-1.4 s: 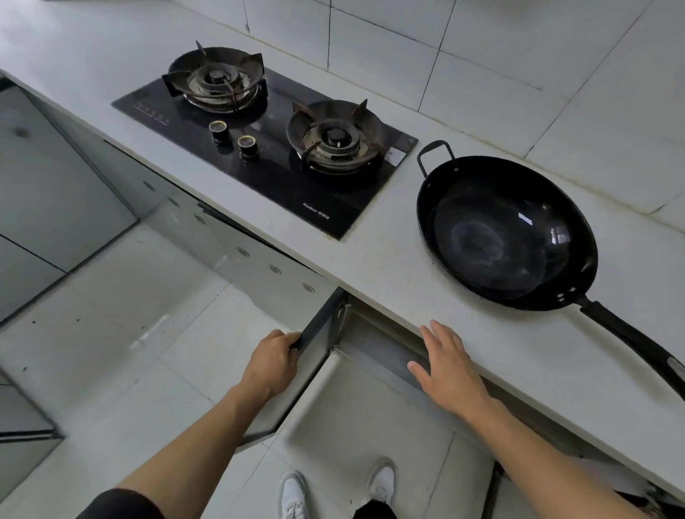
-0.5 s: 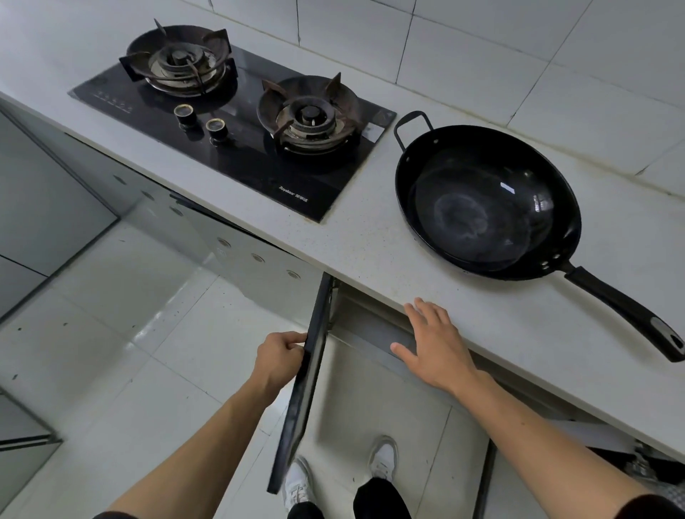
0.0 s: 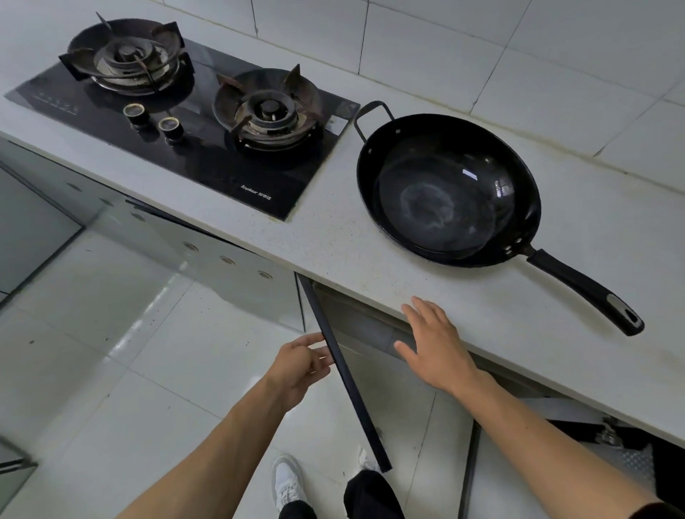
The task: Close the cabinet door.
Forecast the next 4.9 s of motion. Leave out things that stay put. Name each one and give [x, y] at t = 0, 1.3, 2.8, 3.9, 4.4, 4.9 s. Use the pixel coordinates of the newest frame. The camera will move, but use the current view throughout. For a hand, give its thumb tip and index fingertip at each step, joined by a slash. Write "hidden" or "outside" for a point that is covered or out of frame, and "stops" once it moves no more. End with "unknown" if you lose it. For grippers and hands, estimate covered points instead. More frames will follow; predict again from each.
grey cabinet door with black edge: [342, 369] [395, 340] [389, 331] stops
grey cabinet door with black edge: [512, 476] [512, 476] [512, 476] outside [606, 514] [573, 455]
left hand: [313, 376]/[330, 342] [368, 317]/[363, 301] [527, 408]/[534, 378] [532, 397]/[548, 372] [527, 387]/[550, 368] [515, 380]/[540, 364]
right hand: [394, 339]/[406, 301] [409, 343]/[410, 298] outside outside outside [534, 509]/[538, 460]

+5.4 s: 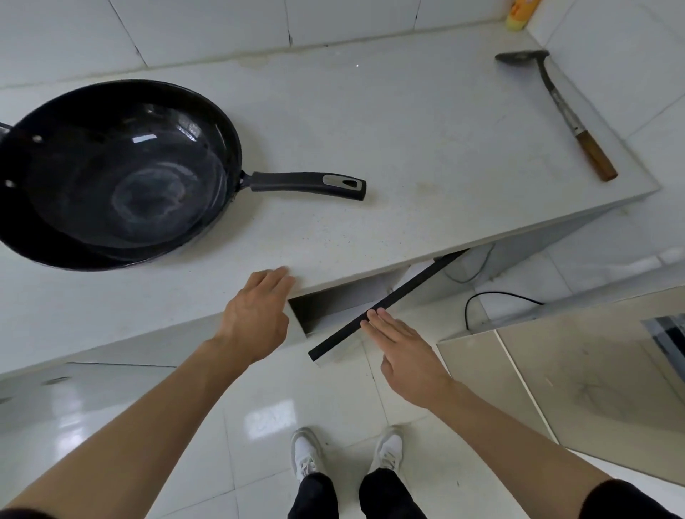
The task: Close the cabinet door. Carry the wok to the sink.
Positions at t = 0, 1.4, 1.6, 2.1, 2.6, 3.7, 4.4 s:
grey cabinet door with black edge: [385, 305] [371, 298] [373, 296] [358, 300] [358, 300] [358, 300] hidden
left hand: [275, 312]/[290, 278] [267, 315]/[290, 280] [268, 314]/[291, 279] [271, 302]/[280, 266] [233, 215]/[240, 162] outside outside
right hand: [387, 356]/[367, 321] [340, 336]/[350, 285] [341, 333]/[348, 282] [346, 319]/[352, 268] [350, 253]/[369, 182] [183, 107]/[184, 48] [175, 115]/[181, 73]

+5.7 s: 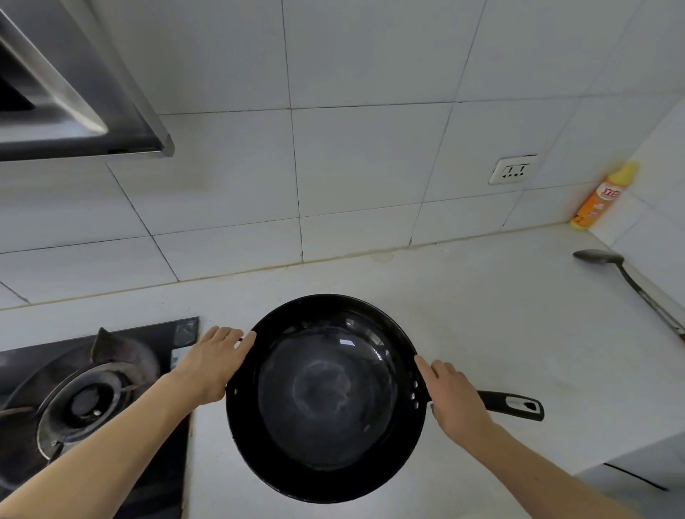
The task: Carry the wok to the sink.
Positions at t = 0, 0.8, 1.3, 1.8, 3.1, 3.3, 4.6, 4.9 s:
black wok with long handle: [326, 398] [321, 404] [291, 408] [262, 450] hidden hidden hidden hidden
left hand: [226, 375]/[257, 323] [213, 396]/[245, 328] [156, 429]/[189, 336] outside/[86, 425] unknown
right hand: [437, 405]/[418, 359] [437, 389]/[412, 341] [418, 365]/[385, 320] [377, 342]/[329, 308] unknown

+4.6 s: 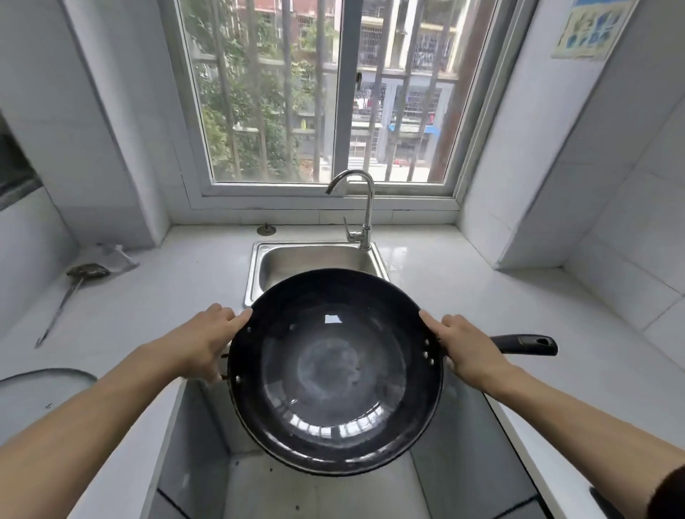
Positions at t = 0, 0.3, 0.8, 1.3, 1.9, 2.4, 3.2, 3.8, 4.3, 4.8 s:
black wok with long handle: [335, 371] [329, 327] [330, 280] [307, 262] [307, 256] [308, 256] [310, 263] [310, 264] [312, 263] [312, 253]
left hand: [231, 377]/[255, 302] [240, 335]/[257, 273] [257, 283]/[269, 235] [245, 261]/[258, 221] [247, 256]/[261, 220] [251, 256]/[264, 224] [256, 265]/[269, 235] [259, 263]/[269, 234] [262, 259]/[271, 233] [278, 236]/[278, 221]
right hand: [454, 351]/[420, 306] [428, 304]/[398, 271] [407, 266]/[384, 242] [387, 261]/[365, 239] [376, 248]/[358, 234] [375, 250]/[356, 237] [372, 258]/[358, 250] [371, 260]/[358, 253] [366, 264]/[358, 255] [355, 235]/[356, 227]

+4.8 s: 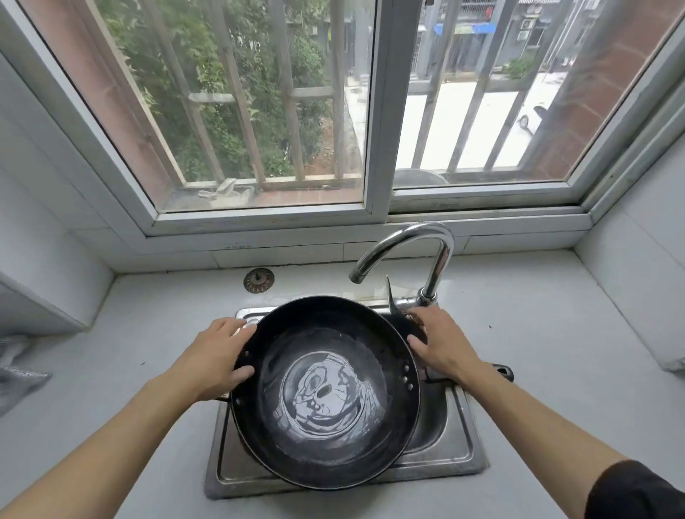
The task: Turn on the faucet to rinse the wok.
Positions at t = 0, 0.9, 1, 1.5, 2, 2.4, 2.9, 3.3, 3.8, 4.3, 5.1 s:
left hand: [256, 364]/[258, 319] [230, 387]/[243, 332] [224, 386]/[240, 330] [220, 386]/[242, 333] [223, 384]/[243, 330] [221, 384]/[244, 331] [214, 389]/[239, 340] [208, 400]/[234, 358] [220, 390]/[245, 345] [208, 413]/[234, 357] [200, 424]/[234, 358]
right hand: [407, 335]/[408, 311] [402, 309]/[390, 302] [400, 308]/[391, 301] [398, 309]/[391, 300] [399, 314]/[389, 302] [396, 312]/[386, 299] [403, 344]/[395, 321] [432, 397]/[420, 381] [432, 388]/[413, 367] [433, 391]/[415, 364] [437, 387]/[410, 356]

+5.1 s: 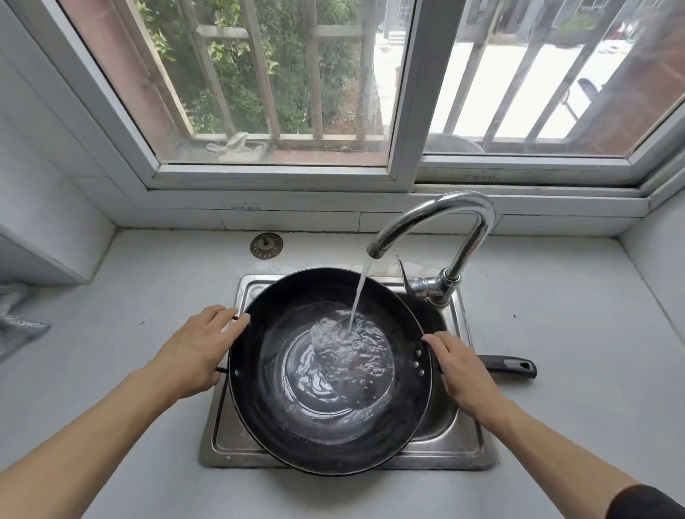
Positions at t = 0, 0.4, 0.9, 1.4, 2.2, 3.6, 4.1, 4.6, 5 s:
black wok with long handle: [330, 371] [329, 371] [329, 375] [339, 372] [346, 381] [269, 356] [288, 335] [319, 316] [326, 303]
left hand: [195, 392]/[235, 326] [195, 400]/[243, 324] [206, 384]/[247, 322] [223, 376]/[256, 312] [228, 410]/[262, 347] [119, 352]/[178, 285] [132, 351]/[184, 276] [185, 352]/[210, 278] [209, 337]/[224, 272]
right hand: [450, 375]/[424, 340] [450, 374]/[421, 338] [458, 369]/[423, 337] [470, 350]/[433, 326] [492, 326]/[437, 313] [392, 347]/[370, 316] [412, 327]/[393, 297] [447, 304]/[426, 279] [462, 302]/[438, 275]

